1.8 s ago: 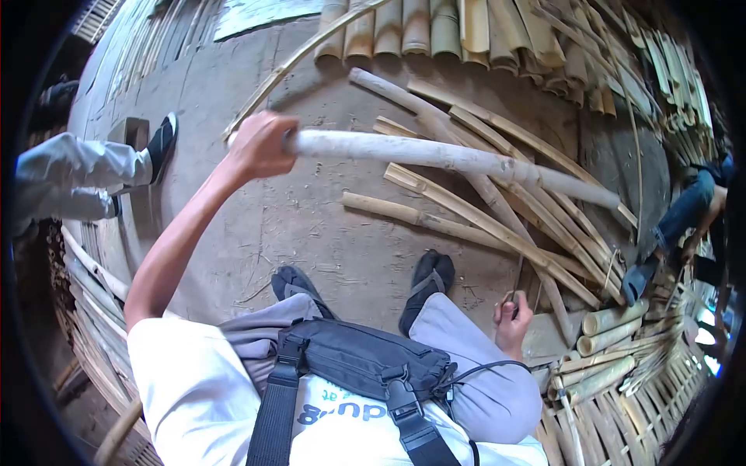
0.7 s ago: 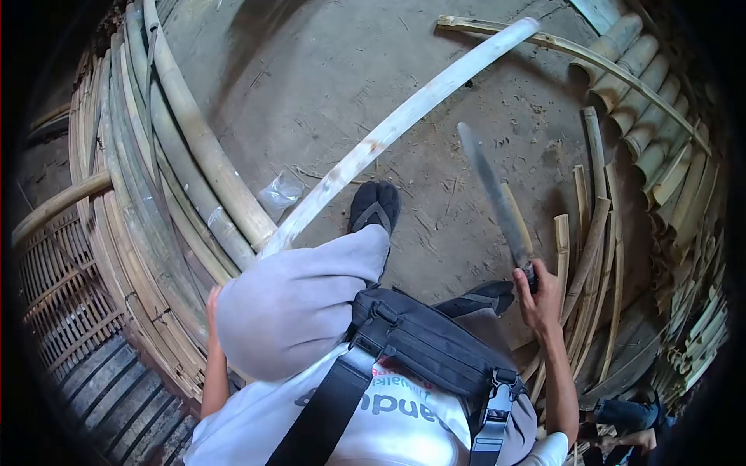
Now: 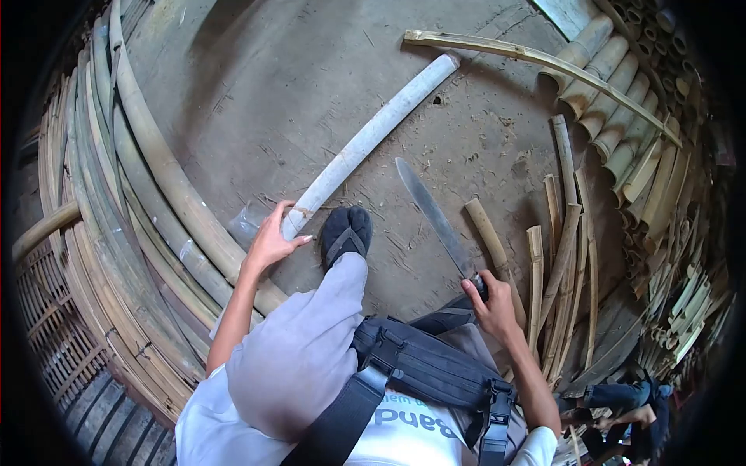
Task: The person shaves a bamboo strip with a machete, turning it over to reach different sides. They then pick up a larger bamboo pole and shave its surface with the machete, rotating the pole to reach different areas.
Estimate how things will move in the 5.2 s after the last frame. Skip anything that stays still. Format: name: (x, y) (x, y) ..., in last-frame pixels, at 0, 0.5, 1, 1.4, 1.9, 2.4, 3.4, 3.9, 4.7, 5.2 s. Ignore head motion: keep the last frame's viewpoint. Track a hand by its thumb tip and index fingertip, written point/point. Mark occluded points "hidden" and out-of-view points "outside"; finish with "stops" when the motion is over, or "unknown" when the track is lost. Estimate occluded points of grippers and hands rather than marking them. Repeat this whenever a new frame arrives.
whitish split bamboo strip: (332, 177) (360, 193) (324, 222) (284, 247) (282, 247) (318, 222) (359, 214) (313, 252) (353, 209) (392, 181)
steel machete with black handle: (442, 227) (425, 207) (431, 201) (411, 212) (440, 192) (397, 217) (498, 172) (471, 172) (337, 229) (374, 189)
left hand: (307, 236)/(293, 201) (346, 237)/(347, 210) (305, 268)/(322, 232) (262, 303)/(276, 259) (256, 310)/(297, 242) (293, 280)/(299, 244) (274, 306)/(280, 269) (274, 315)/(287, 262) (303, 273)/(345, 248) (334, 243)/(378, 213)
right hand: (463, 283)/(475, 286) (447, 269)/(458, 264) (450, 278)/(459, 270) (439, 294)/(447, 280) (452, 279)/(457, 274) (431, 285)/(447, 272) (495, 198)/(491, 219) (483, 217)/(487, 232) (399, 295)/(422, 283) (413, 270)/(437, 262)

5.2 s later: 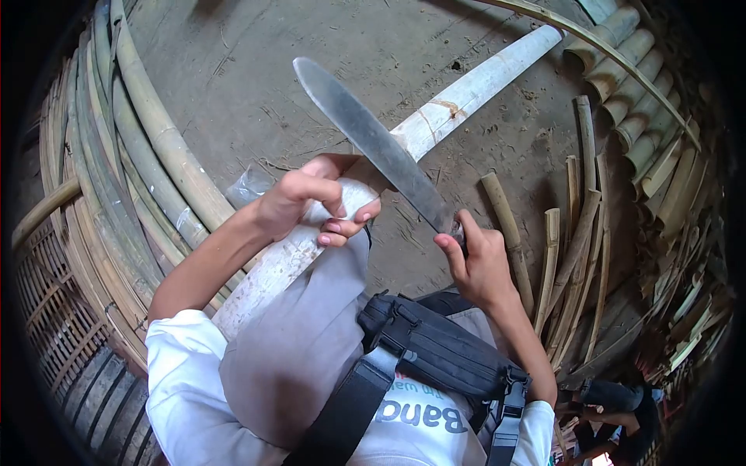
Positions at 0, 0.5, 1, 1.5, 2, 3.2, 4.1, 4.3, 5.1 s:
whitish split bamboo strip: (408, 140) (408, 148) (420, 135) (426, 129) (422, 132) (411, 149) (419, 144) (422, 141) (428, 141)
steel machete with black handle: (385, 151) (454, 132) (408, 139) (410, 135) (400, 138) (366, 170) (406, 124) (370, 149) (472, 97)
left hand: (335, 209)/(389, 177) (335, 191)/(397, 182) (338, 177)/(361, 174) (337, 171)/(391, 164) (336, 179)/(401, 160) (361, 226)/(372, 223) (370, 223)/(380, 216) (370, 222)/(380, 213) (367, 221)/(378, 207)
right hand: (425, 245)/(452, 238) (469, 210)/(489, 225) (450, 221)/(475, 229) (451, 216)/(476, 222) (448, 218)/(475, 221) (427, 237)/(454, 240) (445, 204)/(469, 215) (426, 222)/(458, 226) (488, 169)/(499, 187)

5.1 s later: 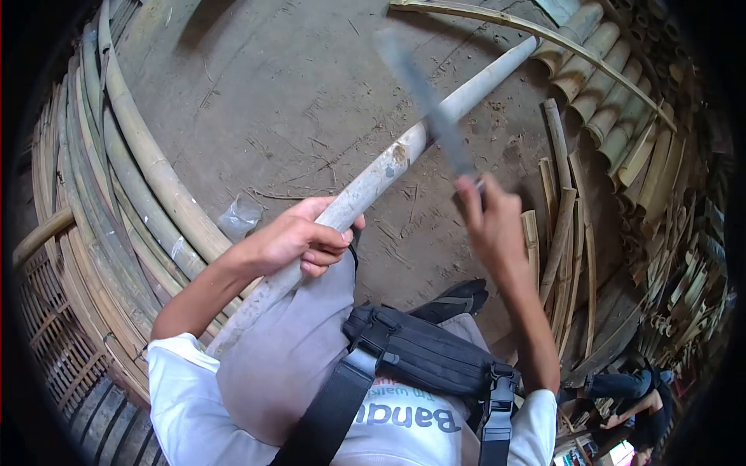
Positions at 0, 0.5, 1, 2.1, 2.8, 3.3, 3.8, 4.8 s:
whitish split bamboo strip: (394, 161) (385, 180) (404, 163) (373, 167) (362, 178) (314, 196) (213, 240) (316, 338)
steel machete with black handle: (434, 116) (400, 152) (485, 119) (413, 163) (519, 119) (472, 128) (497, 146) (535, 168)
left hand: (345, 236)/(355, 224) (347, 247)/(350, 234) (337, 250)/(342, 237) (274, 245)/(291, 270) (275, 248)/(294, 271) (269, 253)/(275, 255) (220, 276)/(205, 266) (341, 356)/(390, 344)
right hand: (453, 181)/(467, 196) (452, 219)/(472, 225) (501, 179)/(503, 196) (457, 201)/(467, 218) (515, 135)/(505, 164) (483, 159)/(492, 178) (460, 231)/(468, 233) (457, 214)/(434, 211)

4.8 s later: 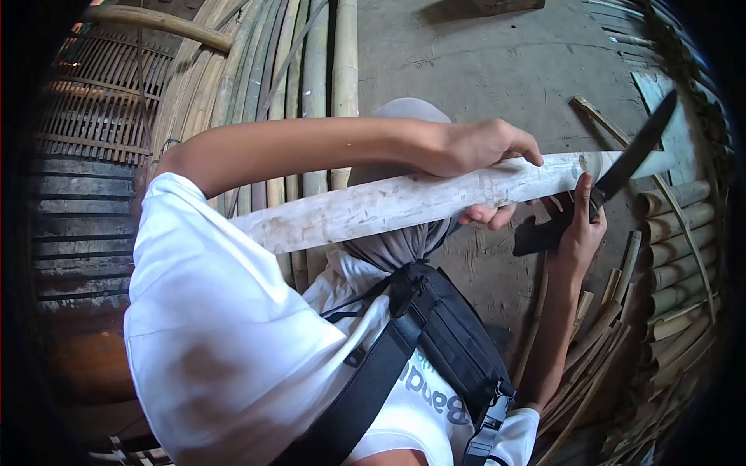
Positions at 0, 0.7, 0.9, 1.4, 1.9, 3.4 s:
whitish split bamboo strip: (460, 192) (432, 179) (446, 177) (522, 164) (520, 158) (515, 151)
steel machete with black handle: (620, 172) (623, 145) (601, 134) (486, 189) (558, 182) (531, 160)
left hand: (527, 155)/(518, 210) (273, 275)/(323, 213) (326, 247)/(364, 208) (386, 247)/(388, 226) (378, 253)/(379, 224) (360, 256)/(358, 223)
right hand: (580, 173)/(564, 179) (579, 137)/(584, 156) (569, 131)/(571, 146) (512, 262)/(524, 267) (550, 224)/(553, 246) (549, 209)/(548, 226)

